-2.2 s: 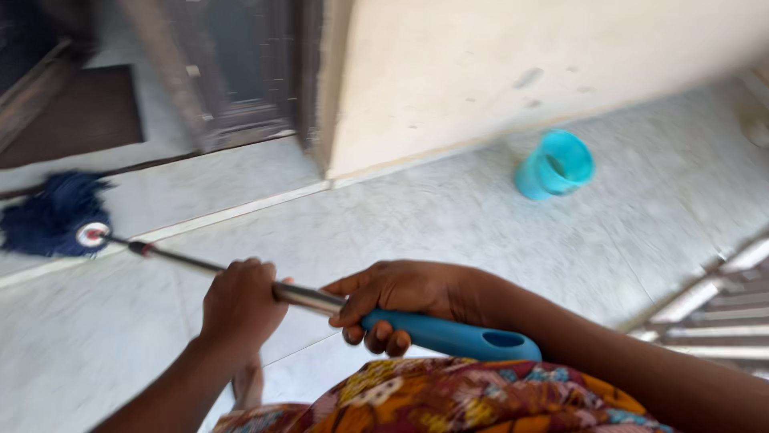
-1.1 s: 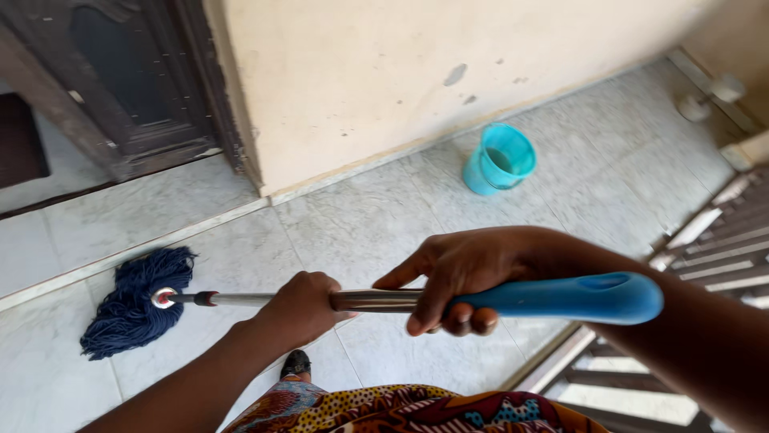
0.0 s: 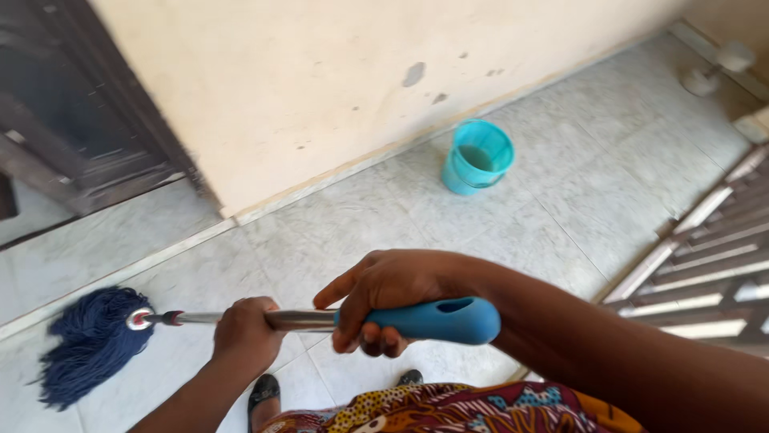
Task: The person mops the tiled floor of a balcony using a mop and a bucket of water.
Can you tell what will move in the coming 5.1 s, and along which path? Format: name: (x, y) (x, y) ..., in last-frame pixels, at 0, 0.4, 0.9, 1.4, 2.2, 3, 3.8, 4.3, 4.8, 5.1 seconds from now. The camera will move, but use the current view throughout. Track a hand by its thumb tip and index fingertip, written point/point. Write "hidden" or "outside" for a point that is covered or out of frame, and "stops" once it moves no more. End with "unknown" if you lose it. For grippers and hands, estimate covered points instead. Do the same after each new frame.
string mop with blue grip: (207, 318) (417, 241) (478, 230) (472, 251) (433, 206) (411, 187) (193, 267) (34, 410) (188, 317) (322, 264)
left hand: (284, 314)/(277, 313) (462, 275)/(451, 275) (458, 241)/(445, 247) (451, 257)/(441, 258) (451, 257)/(445, 261) (455, 256)/(437, 241) (313, 286)/(289, 284) (170, 371)/(158, 380) (281, 313)/(275, 314) (387, 292)/(383, 293)
right hand: (346, 331)/(324, 308) (583, 293)/(542, 270) (529, 244)/(533, 243) (529, 267)/(522, 276) (553, 280)/(522, 269) (520, 269)/(495, 257) (379, 276)/(333, 251) (214, 338)/(194, 322) (372, 294)/(343, 273) (522, 313)/(477, 281)

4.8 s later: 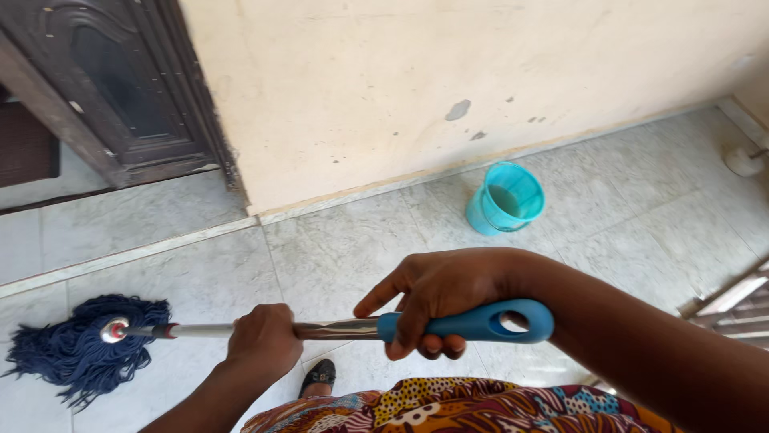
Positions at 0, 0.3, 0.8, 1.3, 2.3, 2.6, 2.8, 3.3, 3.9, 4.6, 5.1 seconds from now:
string mop with blue grip: (207, 331) (347, 300) (476, 322) (370, 336) outside outside outside (368, 327) (329, 349) outside outside
left hand: (292, 337)/(286, 336) (401, 336)/(397, 335) (532, 398)/(507, 374) (476, 387)/(451, 367) outside outside (283, 426)/(282, 427) (448, 371)/(435, 363) (452, 369)/(426, 357) outside (252, 400)/(233, 401)
right hand: (400, 352)/(368, 316) (554, 405)/(503, 351) outside outside/(596, 410) outside outside outside outside/(547, 411) outside/(568, 381) outside outside/(294, 408)

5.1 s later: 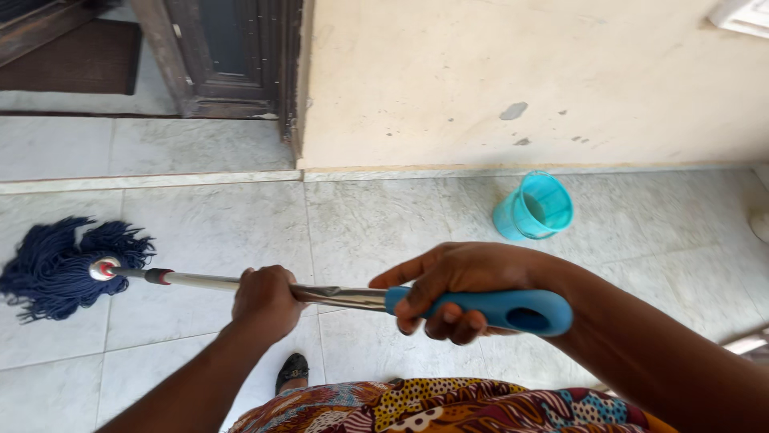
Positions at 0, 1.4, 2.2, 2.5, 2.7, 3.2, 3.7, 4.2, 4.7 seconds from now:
string mop with blue grip: (209, 281) (492, 265) (476, 223) (554, 193) (602, 184) (644, 187) (607, 213) (503, 263) (537, 294)
left hand: (311, 302)/(294, 299) (523, 342)/(505, 326) (496, 276)/(483, 269) (575, 252)/(568, 252) (624, 243)/(621, 241) (696, 230)/(683, 229) (640, 252)/(622, 245) (503, 295)/(487, 294) (525, 301)/(513, 314)
right hand: (407, 307)/(377, 291) outside/(624, 391) (667, 280)/(608, 266) outside/(717, 254) outside/(766, 252) outside outside/(755, 241) (668, 303)/(598, 288) (728, 300)/(654, 294)

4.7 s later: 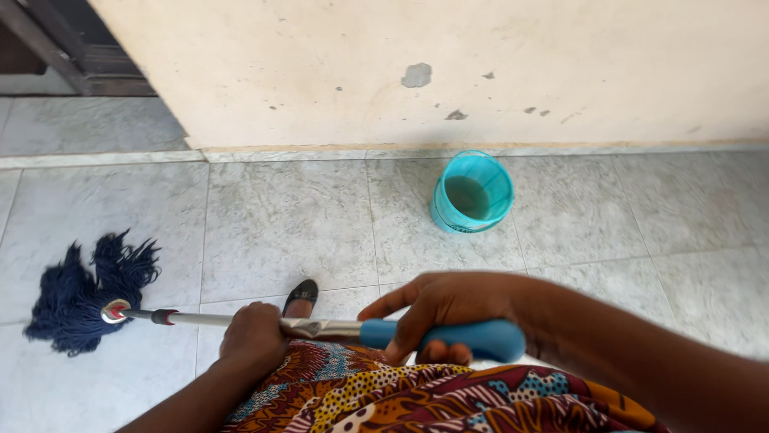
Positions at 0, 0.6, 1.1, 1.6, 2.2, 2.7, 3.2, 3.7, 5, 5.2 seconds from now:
string mop with blue grip: (207, 320) (321, 229) (244, 262) (55, 339) (73, 393) (294, 294) (450, 244) (380, 284) (273, 345) (331, 301)
left hand: (294, 320)/(280, 334) (384, 276)/(387, 273) (338, 310)/(330, 295) (201, 339)/(187, 338) (218, 375)/(204, 378) (369, 315)/(365, 307) (506, 304)/(492, 288) (470, 347)/(454, 332) (375, 353)/(358, 344) (420, 325)/(409, 321)
right hand: (401, 357)/(359, 331) (553, 399)/(525, 335) (464, 379)/(463, 363) (259, 353)/(249, 343) (285, 369)/(260, 357) (552, 380)/(493, 313) outside/(665, 377) outside/(629, 394) outside/(486, 364) outside/(563, 355)

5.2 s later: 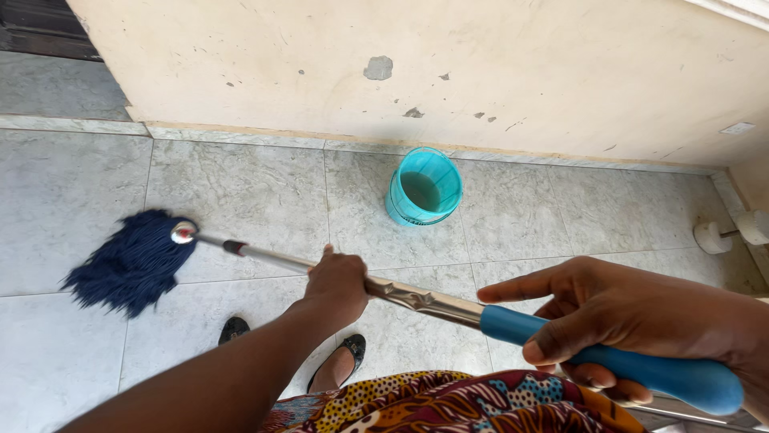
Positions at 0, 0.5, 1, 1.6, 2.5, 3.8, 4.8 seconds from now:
string mop with blue grip: (282, 260) (360, 247) (206, 279) outside (250, 278) (15, 375) (258, 287)
left hand: (369, 293)/(358, 290) (434, 318)/(419, 307) (313, 324)/(294, 317) (145, 393)/(122, 386) (337, 312)/(332, 304) (174, 361)/(164, 362) (379, 292)/(361, 294)
right hand: (532, 355)/(493, 300) (570, 400)/(532, 377) (426, 367)/(403, 360) (201, 408)/(190, 396) (503, 386)/(461, 333) (240, 399)/(214, 381) (604, 309)/(511, 256)

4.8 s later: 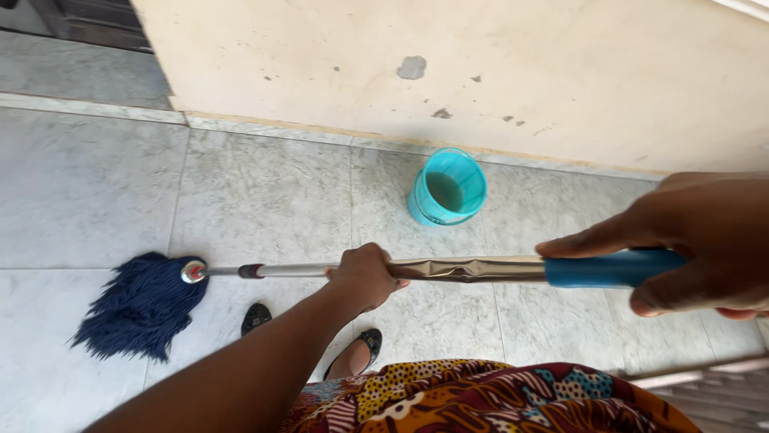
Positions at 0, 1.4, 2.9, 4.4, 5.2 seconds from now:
string mop with blue grip: (300, 271) (411, 176) (250, 245) (237, 205) (112, 240)
left hand: (410, 284)/(391, 285) (450, 255)/(443, 218) (239, 366)/(242, 343) (269, 267)/(269, 295) (172, 293)/(181, 307)
right hand: (639, 307)/(547, 253) (547, 257)/(512, 246) outside (32, 396)/(139, 362) outside

